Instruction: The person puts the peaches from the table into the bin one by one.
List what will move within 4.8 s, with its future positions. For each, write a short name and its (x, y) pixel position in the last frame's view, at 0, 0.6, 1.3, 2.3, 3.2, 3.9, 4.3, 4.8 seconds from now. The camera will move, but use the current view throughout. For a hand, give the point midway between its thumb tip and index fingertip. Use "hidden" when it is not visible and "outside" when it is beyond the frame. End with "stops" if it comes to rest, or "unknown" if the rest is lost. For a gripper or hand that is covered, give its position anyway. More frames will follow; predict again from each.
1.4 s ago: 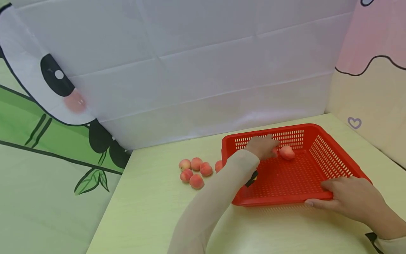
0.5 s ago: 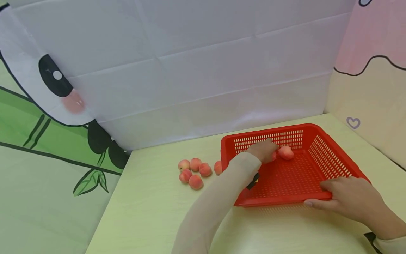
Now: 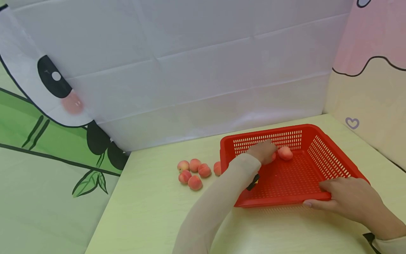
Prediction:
left hand: (268, 156) (271, 155) (271, 154) (270, 153) (250, 116) (221, 114) (214, 126) (204, 143)

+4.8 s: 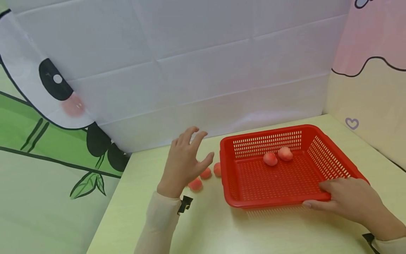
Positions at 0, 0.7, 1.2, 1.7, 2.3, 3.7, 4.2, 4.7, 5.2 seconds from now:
small red-pink peach: (195, 185) (195, 185) (195, 185) (195, 185) (195, 185) (199, 184) (200, 181) (199, 174) (202, 171)
left hand: (204, 144) (195, 161) (196, 168) (199, 174) (199, 181) (197, 185) (194, 182) (197, 174) (200, 170)

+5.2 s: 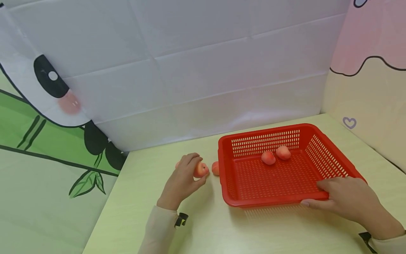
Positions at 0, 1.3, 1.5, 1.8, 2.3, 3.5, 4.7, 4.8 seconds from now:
small red-pink peach: (200, 169) (198, 173) (197, 173) (197, 173) (195, 172) (218, 148) (240, 139) (243, 138)
left hand: (198, 168) (196, 172) (196, 171) (196, 171) (195, 169) (212, 150) (234, 139) (235, 140)

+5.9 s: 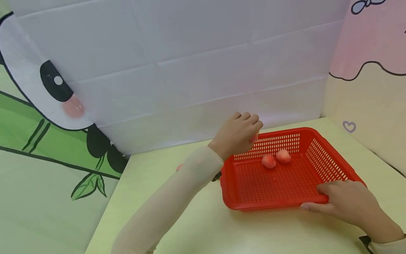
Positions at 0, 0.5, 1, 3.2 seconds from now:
small red-pink peach: (254, 137) (260, 146) (259, 150) (256, 163)
left hand: (247, 133) (253, 143) (252, 148) (257, 159)

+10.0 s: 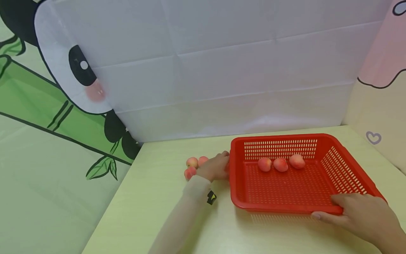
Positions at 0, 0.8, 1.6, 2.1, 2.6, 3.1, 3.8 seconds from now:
small red-pink peach: (226, 168) hidden hidden hidden hidden (224, 158) (221, 149)
left hand: (230, 169) (230, 170) (231, 170) (231, 171) (228, 167) (219, 159) (217, 150)

